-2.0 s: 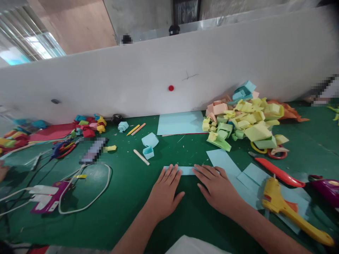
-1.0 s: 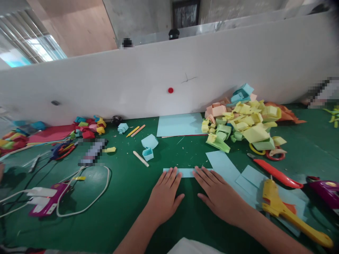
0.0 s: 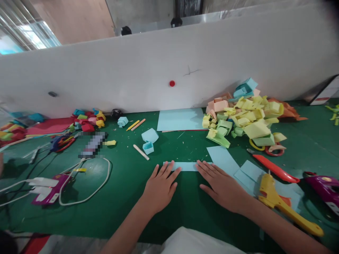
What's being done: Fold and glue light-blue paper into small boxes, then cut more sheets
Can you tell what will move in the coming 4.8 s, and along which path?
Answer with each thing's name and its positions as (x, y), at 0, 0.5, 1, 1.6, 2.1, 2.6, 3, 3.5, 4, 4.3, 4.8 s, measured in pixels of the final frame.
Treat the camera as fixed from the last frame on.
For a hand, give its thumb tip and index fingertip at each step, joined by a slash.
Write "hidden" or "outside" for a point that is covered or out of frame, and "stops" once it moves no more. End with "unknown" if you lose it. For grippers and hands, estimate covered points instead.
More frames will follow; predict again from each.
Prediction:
light-blue folded paper strip: (188, 167) (189, 167) (192, 167) (192, 168) (192, 167) (190, 159) (189, 159) (190, 159) (188, 162) stops
left hand: (175, 181)/(181, 169) (175, 182)/(182, 169) (174, 182)/(179, 169) (176, 182)/(181, 168) (180, 177)/(181, 170) (183, 164)/(184, 163) (183, 162)/(185, 162) (182, 162)/(183, 163) (181, 165)/(183, 157) stops
right hand: (202, 185)/(196, 165) (202, 188)/(200, 164) (174, 192)/(172, 166) (205, 185)/(201, 163) (202, 185)/(202, 163) (193, 174)/(191, 155) (191, 175)/(191, 156) (195, 174)/(191, 156) (194, 175)/(190, 159) (193, 175)/(190, 159) (197, 173)/(192, 160)

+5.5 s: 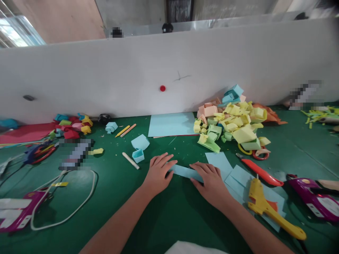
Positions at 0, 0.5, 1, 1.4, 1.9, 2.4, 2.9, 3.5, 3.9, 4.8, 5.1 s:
light-blue folded paper strip: (184, 171) (184, 179) (185, 175) (187, 168) (184, 165) stops
left hand: (171, 170)/(177, 163) (182, 184)/(183, 171) (189, 209)/(193, 178) (186, 195)/(186, 191) (186, 184)/(182, 185) (184, 185)/(180, 188) (184, 186)/(180, 184) (184, 185)/(182, 185) (184, 187)/(182, 188) stops
right hand: (194, 176)/(190, 166) (193, 179)/(186, 179) (193, 185)/(188, 188) (196, 183)/(186, 180) (189, 184)/(185, 184) (190, 183)/(188, 186) (191, 181)/(190, 186) (193, 180)/(190, 181) (194, 179)/(190, 182) (194, 180)/(190, 183) (192, 186)/(189, 189)

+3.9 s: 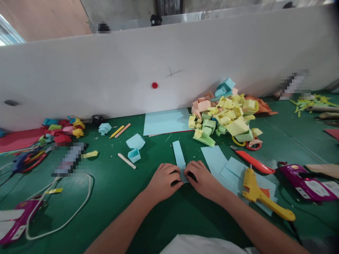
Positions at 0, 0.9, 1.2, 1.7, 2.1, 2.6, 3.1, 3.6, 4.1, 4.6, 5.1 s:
light-blue folded paper strip: (180, 162) (180, 161) (179, 161) (179, 161) (179, 162) (179, 163) (181, 163) (194, 202) (191, 187) (186, 188) (188, 190)
left hand: (182, 182)/(179, 184) (181, 183)/(178, 185) (181, 184)/(179, 185) (182, 183)/(180, 185) (182, 185)/(179, 186) (182, 189)/(179, 185) (185, 183)/(188, 174) (191, 162)/(191, 159) (180, 165)/(180, 167) (176, 165)/(179, 169) (178, 168)/(181, 168)
right hand: (191, 175)/(187, 177) (190, 176)/(186, 179) (189, 181)/(185, 184) (190, 181)/(187, 184) (191, 180)/(185, 177) (189, 186)/(183, 179) (187, 174)/(184, 178) (197, 169)/(206, 176) (186, 162)/(187, 167) (188, 164)/(182, 165) (188, 165)/(184, 168)

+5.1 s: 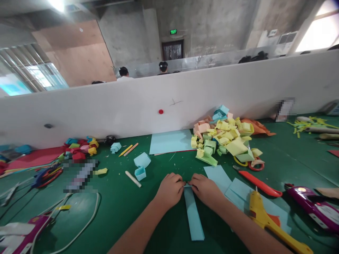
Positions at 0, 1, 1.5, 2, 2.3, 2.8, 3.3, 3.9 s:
light-blue folded paper strip: (193, 212) (193, 211) (193, 211) (190, 178) (187, 173) stops

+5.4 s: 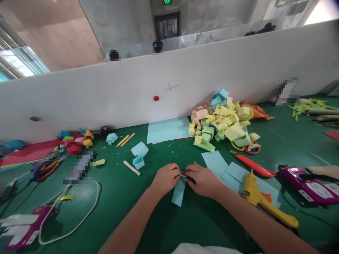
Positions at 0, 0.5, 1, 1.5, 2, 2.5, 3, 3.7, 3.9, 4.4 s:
light-blue folded paper strip: (179, 190) (186, 188) (187, 189) (187, 190) (187, 189) (189, 190) (189, 191) (184, 165) stops
left hand: (178, 174)/(181, 178) (178, 173)/(180, 175) (180, 177)/(181, 180) (181, 178)/(183, 177) (180, 178)/(181, 175) (180, 180)/(181, 177) (180, 180)/(180, 178) (181, 174)/(185, 172) (184, 175)/(185, 176) (183, 177)/(183, 180)
right hand: (187, 178)/(183, 175) (188, 173)/(184, 174) (189, 174)/(185, 176) (189, 178)/(185, 179) (189, 177)/(185, 174) (190, 178)/(185, 175) (190, 179)/(184, 174) (191, 170)/(184, 172) (191, 171)/(185, 173) (191, 175)/(186, 177)

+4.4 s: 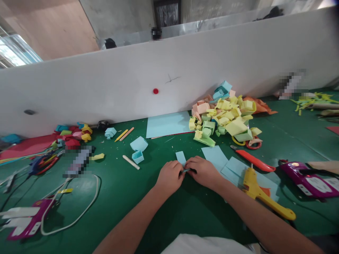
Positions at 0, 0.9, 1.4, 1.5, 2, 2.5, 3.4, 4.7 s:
left hand: (182, 172)/(182, 174) (181, 168)/(184, 165) (181, 168)/(182, 166) (182, 171)/(183, 166) (182, 172)/(180, 174) (182, 172)/(181, 173) (181, 171)/(179, 169) (181, 164)/(182, 164)
right hand: (190, 170)/(185, 171) (189, 167)/(186, 166) (189, 166)/(185, 165) (189, 166)/(185, 165) (189, 168)/(185, 169) (189, 168)/(185, 169) (188, 166)/(182, 165) (189, 160)/(186, 162)

